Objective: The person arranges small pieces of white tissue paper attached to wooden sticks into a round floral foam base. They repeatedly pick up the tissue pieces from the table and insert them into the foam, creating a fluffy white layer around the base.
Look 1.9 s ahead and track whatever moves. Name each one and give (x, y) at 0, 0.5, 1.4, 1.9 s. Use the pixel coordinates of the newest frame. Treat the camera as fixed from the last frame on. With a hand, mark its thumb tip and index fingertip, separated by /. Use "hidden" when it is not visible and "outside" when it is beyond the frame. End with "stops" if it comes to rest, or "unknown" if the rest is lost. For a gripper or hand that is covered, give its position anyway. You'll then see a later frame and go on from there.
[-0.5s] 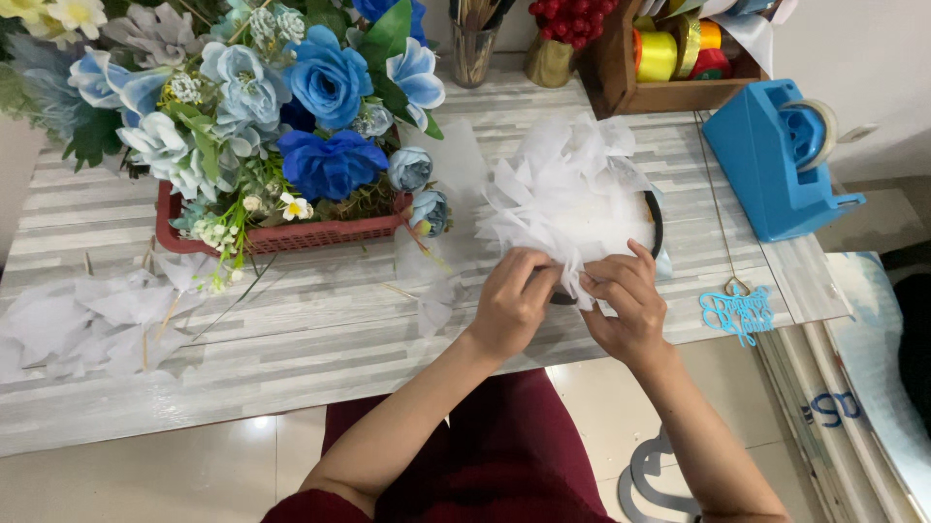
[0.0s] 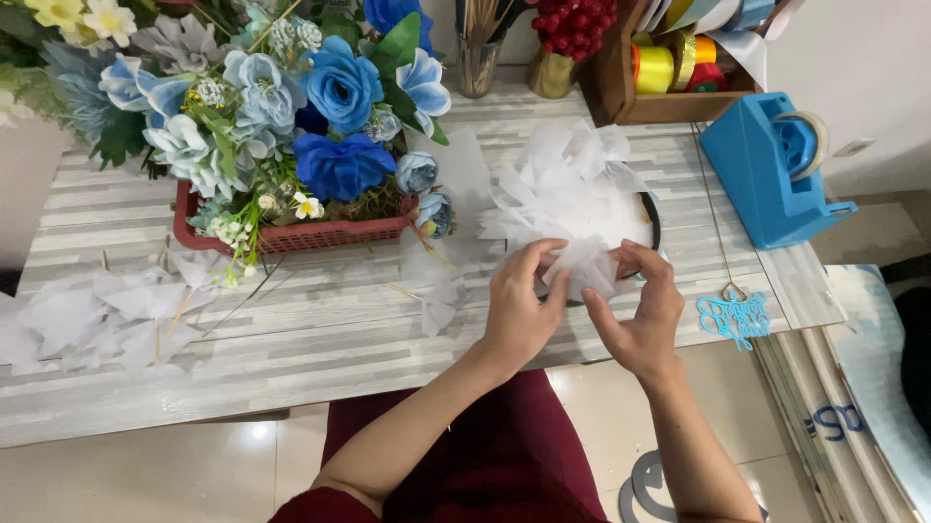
left hand: (565, 271)/(564, 242) (548, 277)/(547, 256) (514, 285)/(520, 269) (557, 271)/(571, 263)
right hand: (590, 289)/(631, 246) (622, 263)/(627, 262) (647, 296)/(654, 283) (596, 275)/(591, 274)

